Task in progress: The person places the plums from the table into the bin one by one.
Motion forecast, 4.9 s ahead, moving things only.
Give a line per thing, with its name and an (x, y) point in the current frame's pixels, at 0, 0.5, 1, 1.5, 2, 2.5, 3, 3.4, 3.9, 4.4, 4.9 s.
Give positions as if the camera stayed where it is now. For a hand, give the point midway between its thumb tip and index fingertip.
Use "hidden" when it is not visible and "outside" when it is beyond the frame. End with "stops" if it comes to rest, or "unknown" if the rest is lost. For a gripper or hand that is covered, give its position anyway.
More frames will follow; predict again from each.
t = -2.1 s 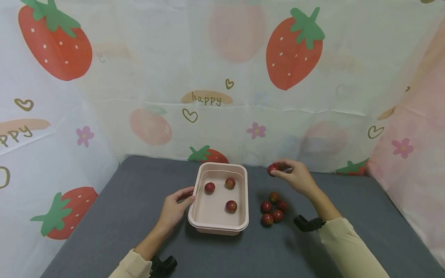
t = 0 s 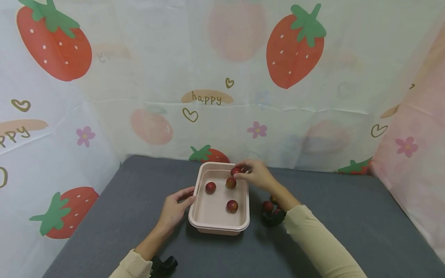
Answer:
red plum: (236, 172) (229, 177) (225, 179) (223, 180) (225, 190) stops
right hand: (231, 169) (224, 173) (219, 176) (218, 177) (220, 175) (236, 171) (262, 179) (274, 189) (277, 198) stops

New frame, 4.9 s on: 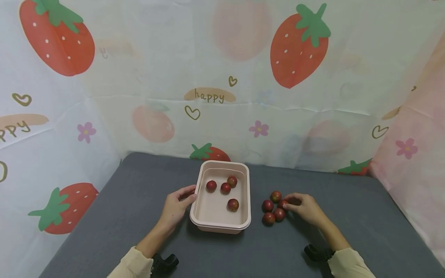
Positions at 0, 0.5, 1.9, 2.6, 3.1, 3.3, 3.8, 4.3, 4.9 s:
red plum: (284, 205) (284, 204) (286, 192) (274, 184) (259, 179) (256, 178) (245, 175) (240, 176) (236, 179)
right hand: (276, 199) (277, 198) (279, 187) (268, 180) (254, 174) (250, 173) (241, 172) (235, 172) (233, 176)

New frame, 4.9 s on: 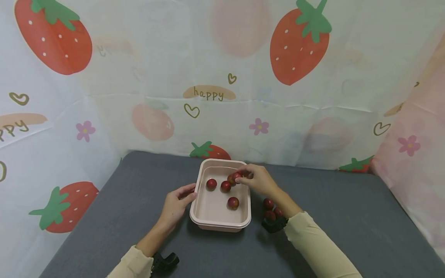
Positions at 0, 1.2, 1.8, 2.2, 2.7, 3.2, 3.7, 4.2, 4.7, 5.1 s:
red plum: (236, 178) (237, 201) stops
red plum: (279, 212) (279, 212) (279, 212) (279, 212) (280, 212) (279, 212) (280, 211) (283, 206) (284, 200) (283, 195)
right hand: (233, 174) (250, 174) (267, 193) (272, 202) (272, 206) (272, 206) (273, 206) (277, 199) (278, 194) (277, 190)

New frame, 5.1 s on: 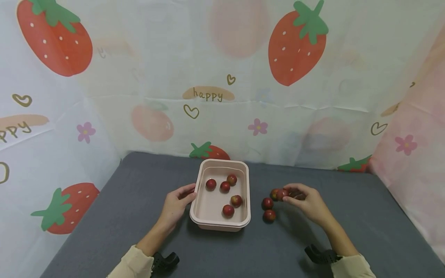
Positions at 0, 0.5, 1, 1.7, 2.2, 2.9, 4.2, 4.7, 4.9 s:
red plum: (282, 195) (279, 188) (273, 182) (264, 176) (254, 173) (243, 176) (237, 178) (235, 188) (235, 188)
right hand: (276, 190) (274, 183) (268, 178) (259, 172) (250, 170) (240, 172) (233, 173) stops

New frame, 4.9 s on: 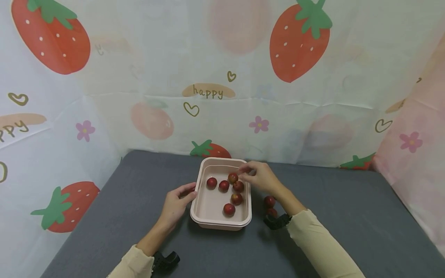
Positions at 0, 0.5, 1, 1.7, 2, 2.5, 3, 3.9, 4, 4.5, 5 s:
red and yellow plum: (277, 193) (277, 193) (277, 193) (277, 192) (277, 193) (277, 192) (277, 192) (274, 179) (272, 178) (260, 178) (245, 181)
right hand: (236, 171) (252, 170) (267, 180) (270, 187) (270, 187) (270, 188) (270, 188) (268, 175) (267, 174) (255, 174) (241, 177)

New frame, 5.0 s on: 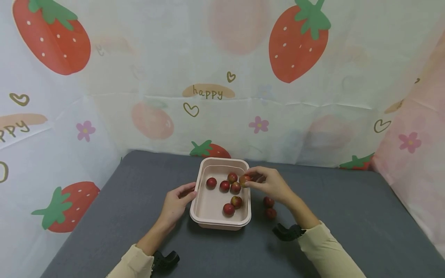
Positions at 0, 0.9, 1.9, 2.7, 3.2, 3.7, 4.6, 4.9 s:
red and yellow plum: (245, 181) (225, 187) (224, 191) (209, 196) stops
right hand: (240, 177) (223, 183) (220, 187) (235, 180) (255, 189) (265, 201) (263, 208) (263, 209)

